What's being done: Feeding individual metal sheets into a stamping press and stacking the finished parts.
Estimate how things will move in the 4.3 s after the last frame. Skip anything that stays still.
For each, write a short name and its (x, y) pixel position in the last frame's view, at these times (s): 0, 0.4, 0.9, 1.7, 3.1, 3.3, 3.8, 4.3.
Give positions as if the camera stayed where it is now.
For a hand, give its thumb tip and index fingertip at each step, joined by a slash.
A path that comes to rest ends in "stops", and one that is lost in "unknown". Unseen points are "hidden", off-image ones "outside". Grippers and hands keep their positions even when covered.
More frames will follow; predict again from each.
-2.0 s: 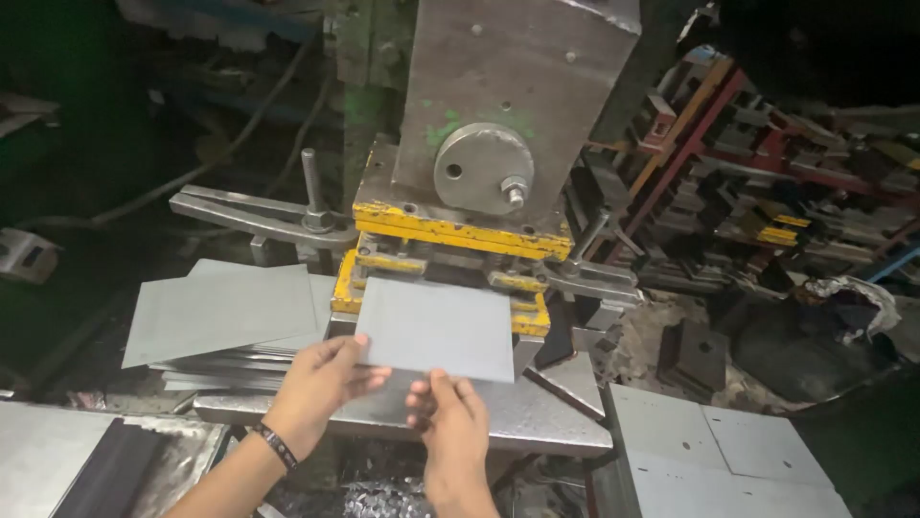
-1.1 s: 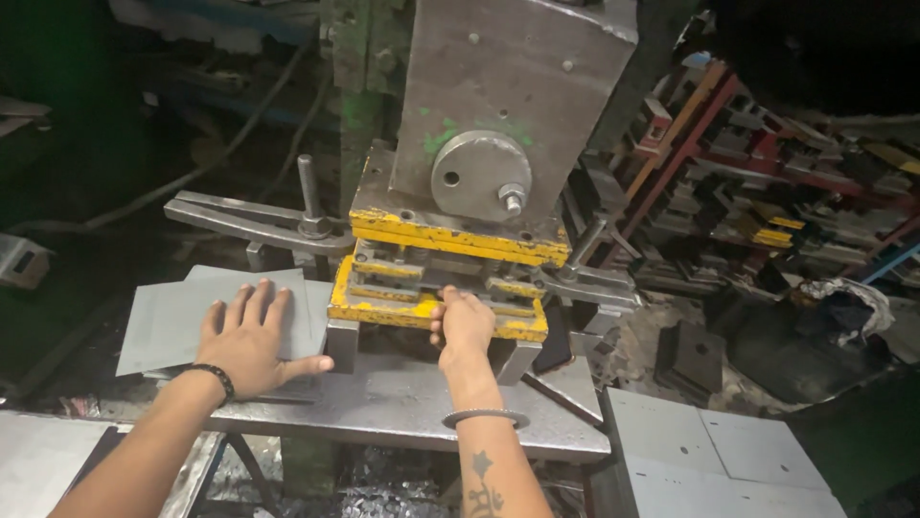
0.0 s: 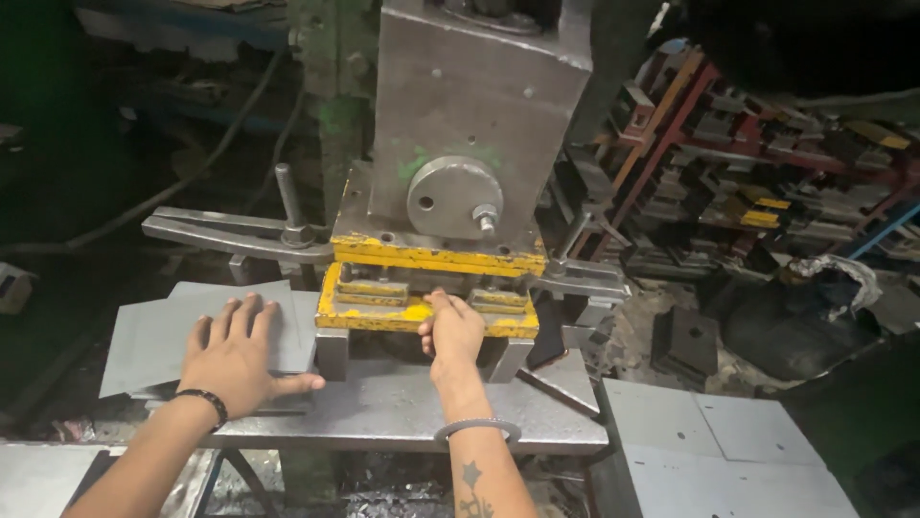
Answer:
grey metal sheet: (434, 291) (424, 292) (428, 408) (394, 411) (394, 411) (394, 411) (394, 411) hidden
grey metal sheet: (187, 331) (187, 331) (186, 349) (427, 357) (422, 298) (421, 297) (418, 298) (409, 418)
left hand: (320, 388)/(265, 302) (321, 393)/(266, 306) (266, 399)/(283, 336) (342, 359)/(352, 362) (339, 374)/(287, 306) (340, 375)/(288, 305) (338, 377)/(287, 307) (323, 388)/(290, 314)
right hand: (438, 291)/(427, 298) (443, 293)/(442, 290) (436, 463)/(432, 456) (405, 439)/(403, 424) (433, 292)/(423, 304) (433, 293)/(423, 305) (439, 295)/(436, 300) (426, 449)/(422, 445)

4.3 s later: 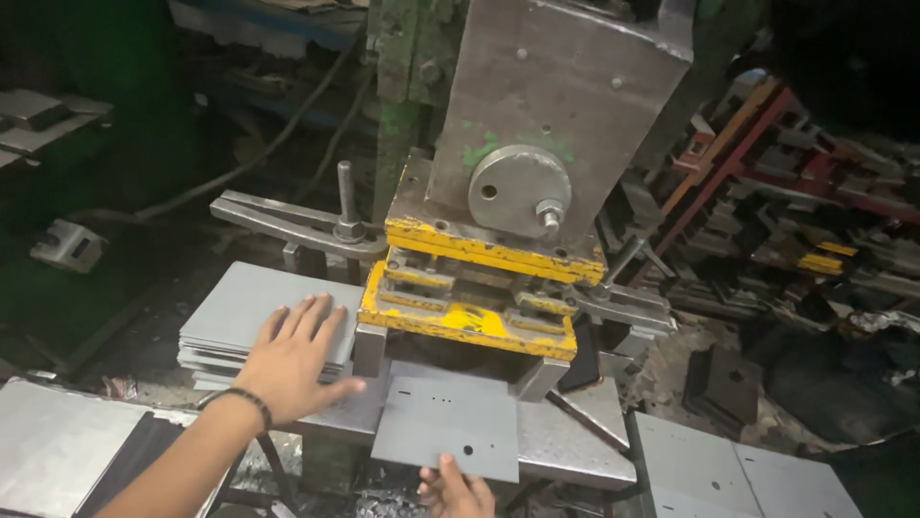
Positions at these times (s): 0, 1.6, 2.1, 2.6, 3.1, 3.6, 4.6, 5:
grey metal sheet: (262, 308) (264, 340) (266, 289) (385, 372) (465, 323) (477, 302) stops
grey metal sheet: hidden hidden hidden hidden (228, 335) (228, 335) (259, 326) (259, 327)
left hand: (358, 380)/(334, 303) (303, 405)/(311, 347) (285, 306)/(287, 296) (307, 322)/(321, 324) (414, 344)/(421, 335) (294, 326)/(269, 313) (335, 386)/(326, 334) (342, 392)/(326, 335)

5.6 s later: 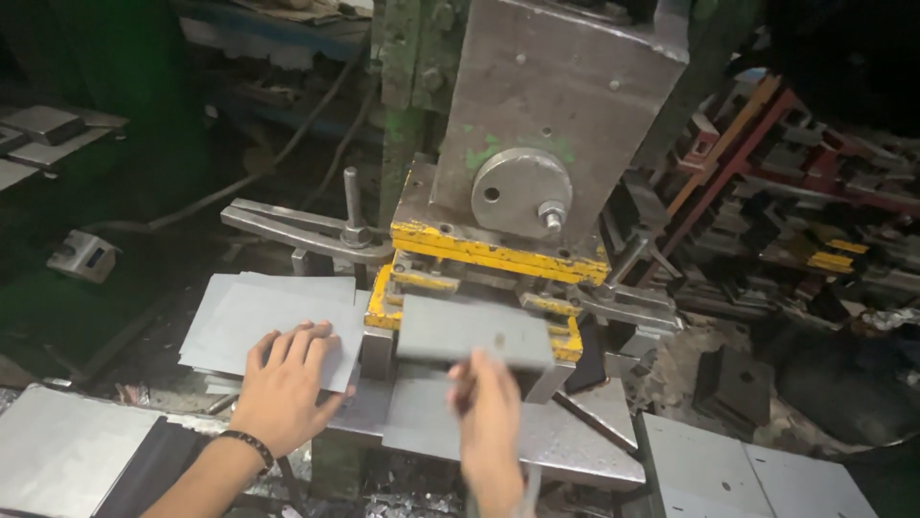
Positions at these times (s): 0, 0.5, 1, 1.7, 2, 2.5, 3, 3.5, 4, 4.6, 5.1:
grey metal sheet: (473, 334) (453, 412) (437, 413) stops
grey metal sheet: (267, 325) (262, 329) (420, 377) (478, 300) (473, 302) (477, 300) (475, 301) (450, 397) (469, 377) (477, 306) (476, 300)
left hand: (346, 391)/(332, 335) (310, 384)/(329, 332) (345, 319)/(357, 325) (341, 300)/(349, 301) (342, 313)/(322, 286) (349, 330)/(326, 291) (349, 330)/(326, 293) (398, 386)/(412, 364) (404, 327)/(414, 338) (354, 319)/(367, 317) (334, 290)/(321, 285)
right hand: (479, 356)/(469, 360) (458, 441)/(442, 472) (382, 468)/(383, 447) (461, 299)/(456, 307) (474, 299)/(464, 311) (477, 298)/(466, 312) (476, 300)/(476, 303) (482, 439)/(466, 460) (436, 427)/(428, 415) (464, 303)/(452, 312) (473, 302)/(463, 314)

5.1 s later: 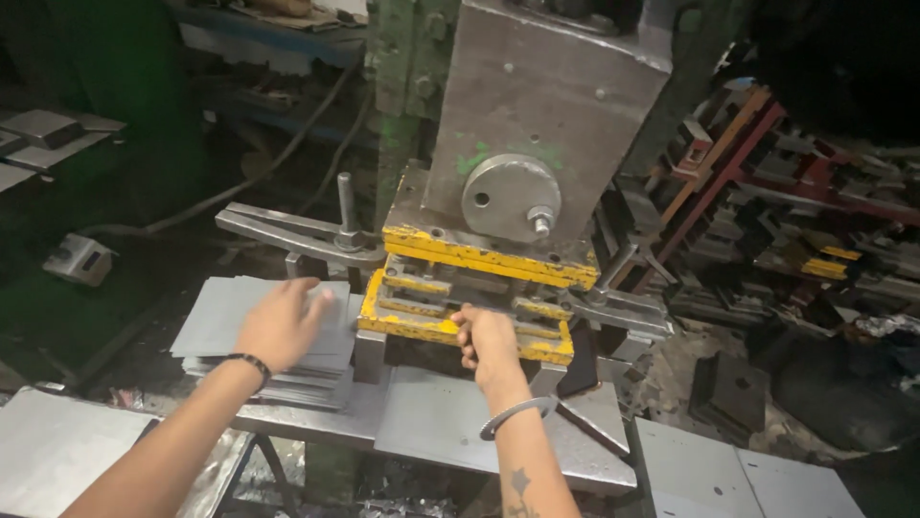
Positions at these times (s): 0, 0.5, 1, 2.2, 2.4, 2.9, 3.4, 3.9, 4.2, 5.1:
grey metal sheet: (470, 307) (467, 306) (475, 308) (433, 418) stops
grey metal sheet: (247, 317) (247, 317) (247, 317) (357, 394) (404, 399) (464, 315) (470, 307) stops
left hand: (328, 297)/(315, 292) (351, 388)/(332, 310) (351, 393)/(335, 316) (382, 473)/(417, 375) (318, 329)/(312, 287) (312, 361)/(291, 311) stops
right hand: (467, 308)/(457, 321) (468, 308)/(455, 321) (473, 307)/(471, 309) (410, 446)/(403, 423) (453, 445)/(446, 431) (493, 344)/(484, 341) (460, 322)/(448, 318) (471, 308)/(457, 315) (474, 310)/(460, 316) (476, 299)/(475, 301)

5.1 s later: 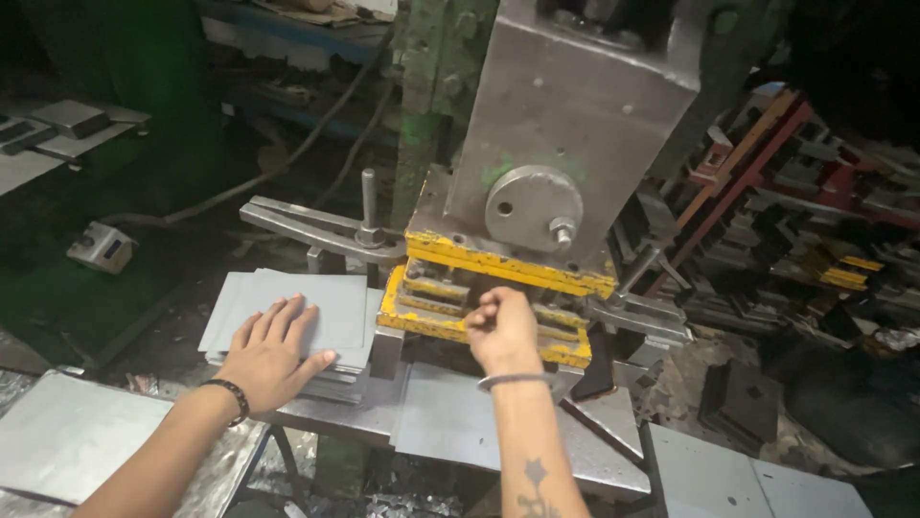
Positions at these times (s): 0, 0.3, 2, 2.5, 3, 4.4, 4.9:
grey metal sheet: (486, 305) (485, 318) (458, 428) stops
grey metal sheet: (293, 311) (293, 311) (219, 323) (258, 319) (385, 353) (486, 306) (488, 305)
left hand: (326, 354)/(305, 306) (326, 355)/(303, 306) (113, 332)/(115, 352) (169, 338)/(177, 350) (283, 357)/(301, 374) (344, 356)/(323, 307) (355, 381)/(325, 307)
right hand: (492, 295)/(491, 297) (488, 330)/(484, 334) unknown

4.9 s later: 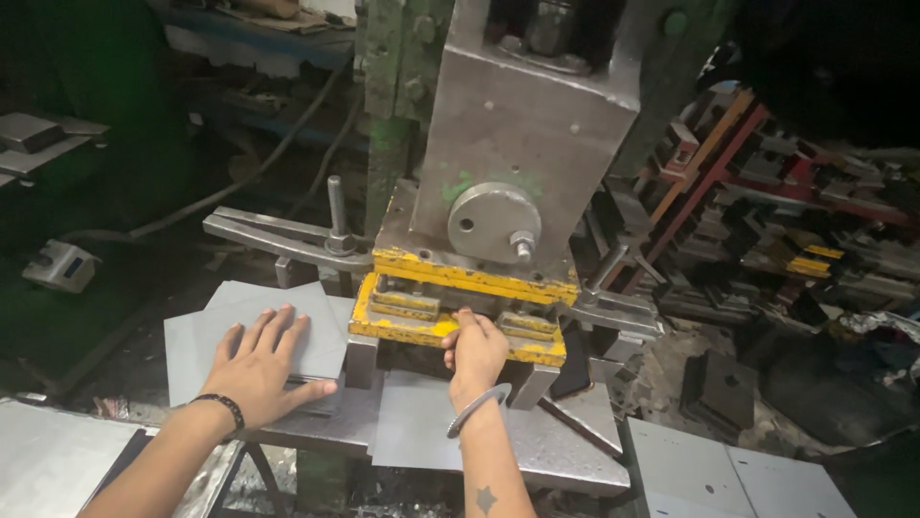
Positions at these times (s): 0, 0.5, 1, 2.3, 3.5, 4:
grey metal sheet: (463, 308) (461, 309) (444, 424) (422, 431) stops
grey metal sheet: (270, 324) (270, 324) (270, 329) (451, 319) (459, 313) (449, 325)
left hand: (331, 390)/(299, 317) (331, 391)/(296, 319) (270, 387)/(298, 321) (308, 426)/(297, 326) stops
right hand: (465, 310)/(453, 318) (462, 308)/(460, 312) (445, 467)/(435, 493) (462, 327)/(453, 332) (465, 310)/(458, 314) (455, 340)/(454, 351)

